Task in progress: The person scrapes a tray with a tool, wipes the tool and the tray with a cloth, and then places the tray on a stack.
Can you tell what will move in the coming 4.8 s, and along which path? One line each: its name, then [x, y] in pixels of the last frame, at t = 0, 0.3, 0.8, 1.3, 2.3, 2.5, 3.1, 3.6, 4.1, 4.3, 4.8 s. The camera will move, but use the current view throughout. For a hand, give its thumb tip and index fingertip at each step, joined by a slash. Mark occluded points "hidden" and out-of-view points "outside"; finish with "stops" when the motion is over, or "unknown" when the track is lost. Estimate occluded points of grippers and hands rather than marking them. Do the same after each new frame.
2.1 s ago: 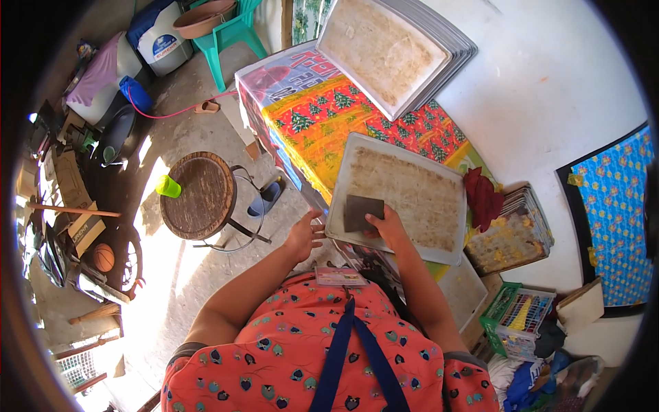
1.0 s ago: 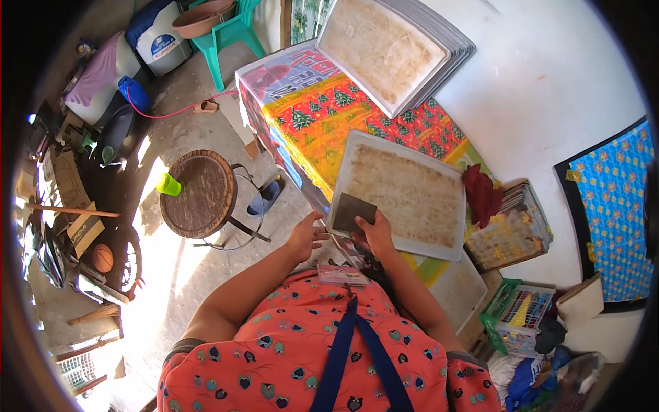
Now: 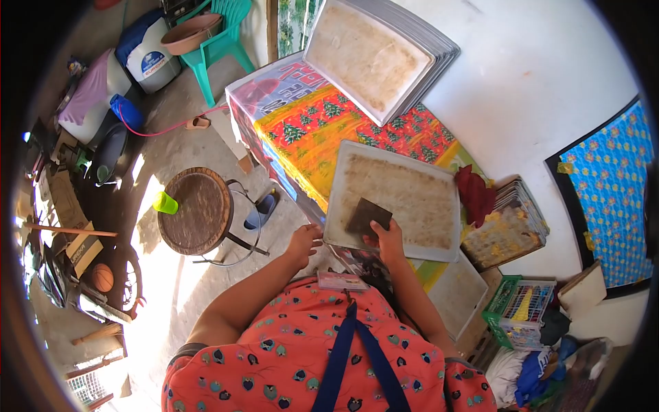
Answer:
dark square metal scraper: [369, 219] [377, 216] [384, 212] [385, 209] [455, 231] [447, 228] [454, 220] [448, 212] [429, 217] [423, 222] [389, 240]
left hand: [318, 226]/[319, 226] [314, 224]/[315, 226] [314, 214]/[312, 215] [318, 217]/[315, 214] [326, 229]/[327, 226] [327, 232]/[327, 228] [327, 230]/[327, 228] [306, 222]/[307, 213] [315, 223]/[310, 197] [322, 227]/[322, 201] [353, 252]/[361, 219]
right hand: [373, 221]/[377, 217] [382, 218]/[384, 215] [389, 213]/[390, 212] [390, 212]/[391, 210] [461, 231]/[461, 230] [452, 226]/[453, 225] [457, 219]/[460, 217] [453, 213]/[455, 210] [433, 217]/[433, 212] [427, 222]/[431, 216] [388, 250]/[386, 235]

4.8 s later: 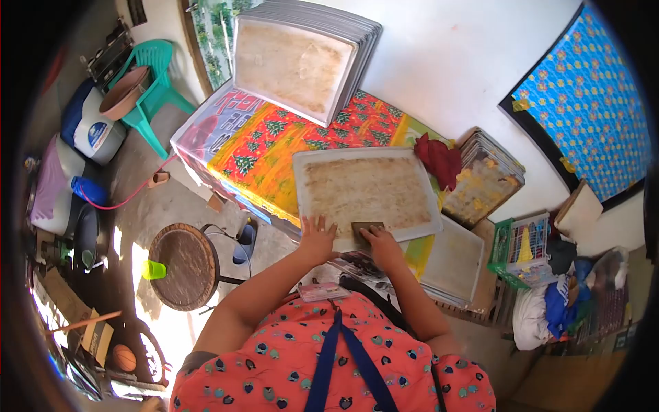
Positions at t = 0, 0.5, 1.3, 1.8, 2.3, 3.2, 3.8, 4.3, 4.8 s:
dark square metal scraper: [368, 235] [368, 241] [365, 198] [387, 217] [403, 233] [389, 184] [389, 183] [389, 191] [387, 190]
left hand: [338, 257]/[335, 223] [328, 257]/[334, 223] [327, 251]/[335, 224] [340, 246]/[337, 208] [328, 225]/[330, 182] stops
right hand: [370, 244]/[363, 230] [368, 250]/[363, 236] [364, 205]/[359, 193] [389, 227]/[381, 211] [405, 246]/[396, 231] [396, 197]/[382, 182] [394, 195]/[382, 182] [393, 200]/[381, 188] [389, 203]/[379, 188]

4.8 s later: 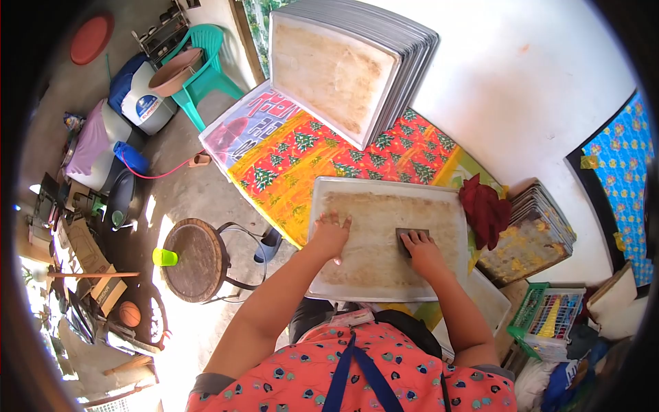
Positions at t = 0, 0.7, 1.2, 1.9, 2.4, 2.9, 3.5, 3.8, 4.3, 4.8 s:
dark square metal scraper: [413, 240] [399, 209] [391, 204] [373, 204] [353, 214] [334, 240] [362, 209] [364, 231] [347, 215] [342, 207]
right hand: [411, 256]/[404, 236] [404, 221]/[392, 204] [392, 217]/[383, 201] [374, 216]/[364, 201] [352, 224]/[343, 209] [331, 244]/[324, 228] [356, 226]/[349, 211] [362, 241]/[355, 225] [338, 218]/[340, 207] [332, 213]/[333, 202]

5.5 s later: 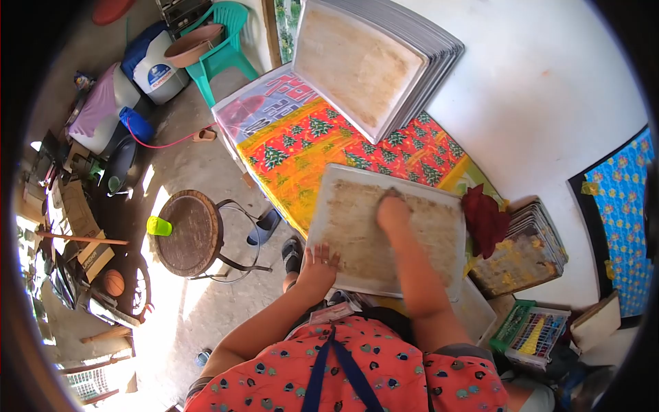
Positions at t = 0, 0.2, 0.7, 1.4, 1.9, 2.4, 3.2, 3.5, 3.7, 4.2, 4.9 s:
stained metal baking tray: [386, 233] [386, 233] [386, 232] [352, 217] [348, 219] [347, 220] [338, 222] [338, 221] [338, 219] [344, 219] [345, 213]
dark square metal scraper: [392, 201] [363, 209] [365, 243] [345, 228] [352, 228] [378, 259] [366, 262] [307, 223] [308, 222] [293, 202] [378, 262]
left hand: [327, 273]/[336, 253] [328, 273]/[336, 253] [327, 274]/[335, 253] [286, 238]/[301, 218] [306, 270]/[326, 249] [307, 271]/[324, 250] [289, 269]/[294, 245] [281, 265]/[283, 240] [287, 267]/[282, 240] [291, 269]/[284, 240] [301, 261]/[306, 238]
right hand: [382, 203]/[389, 199] [353, 211]/[361, 203] [356, 255]/[355, 237] [355, 240]/[335, 227] [365, 237]/[344, 228] [391, 267]/[368, 260] [382, 271]/[358, 267] [322, 230]/[300, 227] [320, 228]/[300, 225] [306, 210]/[286, 205] [382, 273]/[375, 254]

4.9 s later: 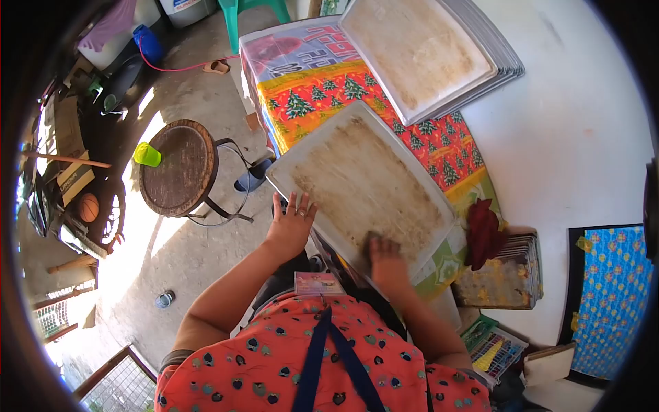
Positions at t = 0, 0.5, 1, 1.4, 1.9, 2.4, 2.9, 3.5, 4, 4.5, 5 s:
stained metal baking tray: [364, 188] [364, 195] [366, 197] [366, 199] [364, 200] [367, 198] [365, 198] [349, 180] [339, 177] stops
dark square metal scraper: [380, 247] [362, 248] [407, 249] [379, 262] [399, 232] [355, 246] [404, 190] [366, 183] [369, 241] [366, 221] [335, 226]
left hand: [303, 228]/[313, 204] [303, 233]/[313, 204] [302, 231]/[313, 205] [301, 232]/[313, 206] [301, 230]/[312, 205] [303, 228]/[313, 204] [291, 193]/[307, 177] [302, 210]/[320, 196] [279, 203]/[300, 185] [287, 214]/[308, 195] [289, 215]/[309, 196]
right hand: [381, 260]/[380, 238] [363, 260]/[361, 238] [389, 264]/[396, 243] [374, 275]/[379, 254] [391, 239]/[400, 221] [360, 246]/[365, 225] [400, 201]/[401, 184] [360, 195]/[357, 175] [364, 258]/[358, 236] [356, 235]/[357, 213] [327, 239]/[328, 217]

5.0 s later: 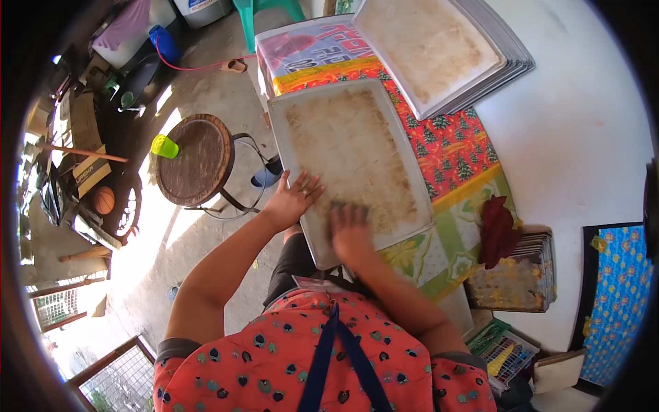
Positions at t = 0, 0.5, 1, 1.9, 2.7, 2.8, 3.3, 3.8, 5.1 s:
dark square metal scraper: [348, 216] [371, 198] [379, 245] [362, 256] [341, 214] [345, 228] [337, 234] [396, 216] [392, 237]
right hand: [339, 229]/[341, 207] [387, 216]/[372, 196] [391, 264]/[373, 253] [370, 275]/[355, 261] [344, 229]/[331, 215] [351, 245]/[336, 232] [345, 252]/[330, 236] [392, 231]/[386, 211] [398, 254]/[385, 233]

